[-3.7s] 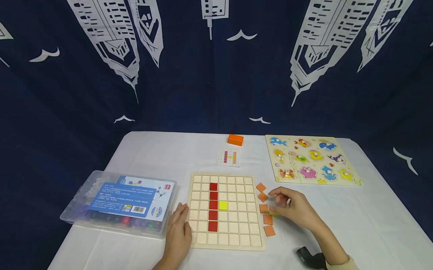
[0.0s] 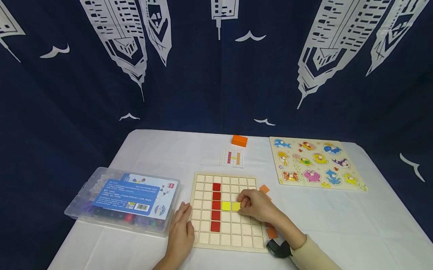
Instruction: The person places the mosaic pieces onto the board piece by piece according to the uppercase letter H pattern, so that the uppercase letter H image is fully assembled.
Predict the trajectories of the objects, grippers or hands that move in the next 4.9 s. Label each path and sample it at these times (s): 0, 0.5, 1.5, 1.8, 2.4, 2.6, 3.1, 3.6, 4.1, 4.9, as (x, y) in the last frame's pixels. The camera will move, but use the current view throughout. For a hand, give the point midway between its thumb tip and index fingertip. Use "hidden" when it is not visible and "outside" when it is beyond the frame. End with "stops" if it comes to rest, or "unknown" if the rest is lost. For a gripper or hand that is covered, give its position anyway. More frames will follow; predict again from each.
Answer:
orange square tile: (265, 189) (265, 189) (265, 189) (265, 189) (264, 189) (266, 188) (264, 184) (245, 187) stops
right hand: (243, 208) (265, 188) (272, 188) (271, 188) (272, 189) (273, 189) (271, 186) (252, 189) (254, 187) (275, 195)

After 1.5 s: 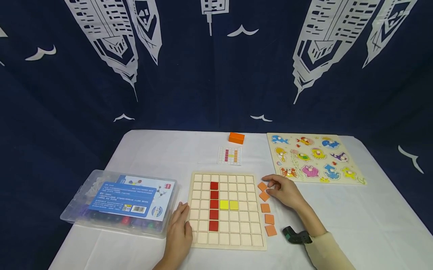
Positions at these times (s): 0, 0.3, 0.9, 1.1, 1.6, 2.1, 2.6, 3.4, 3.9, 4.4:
orange square tile: (262, 186) (262, 186) (262, 187) (263, 185) (262, 181) (242, 185) stops
right hand: (270, 185) (269, 185) (270, 186) (271, 186) (269, 183) (249, 187) (252, 185) (273, 192) (272, 194) (271, 195)

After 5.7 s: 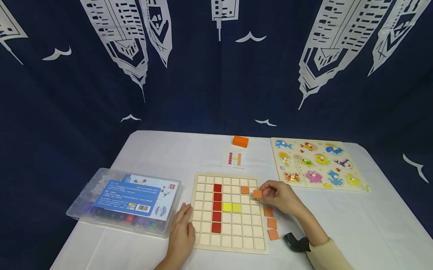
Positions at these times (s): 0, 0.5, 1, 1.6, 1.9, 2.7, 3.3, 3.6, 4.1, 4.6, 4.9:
orange square tile: (257, 194) (246, 198) stops
orange square tile: (268, 212) (268, 212) (268, 212) (268, 212) (268, 212) (268, 212) (268, 210) (272, 207) (250, 205) (246, 208) (246, 208)
right hand: (265, 196) (253, 200) (266, 196) (279, 207) (276, 210) (276, 212) (276, 212) (280, 209) (259, 207) (256, 208) (272, 209)

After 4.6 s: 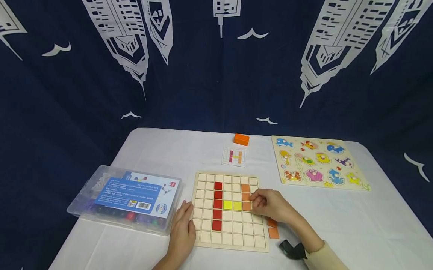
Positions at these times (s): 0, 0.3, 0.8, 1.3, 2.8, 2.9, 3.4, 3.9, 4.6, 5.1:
orange square tile: (272, 222) (272, 222) (272, 222) (272, 222) (270, 218) (271, 217) (258, 213) (248, 216) stops
right hand: (256, 206) (272, 207) (282, 221) (281, 223) (277, 220) (278, 220) (266, 215) (254, 218) (279, 224) (280, 230)

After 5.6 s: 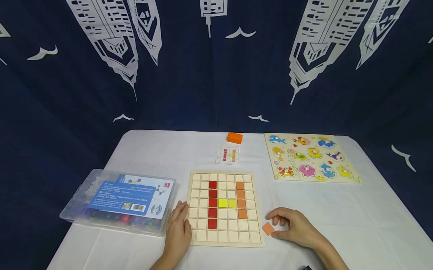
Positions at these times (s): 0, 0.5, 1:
orange square tile: (268, 229) (267, 227) (264, 218)

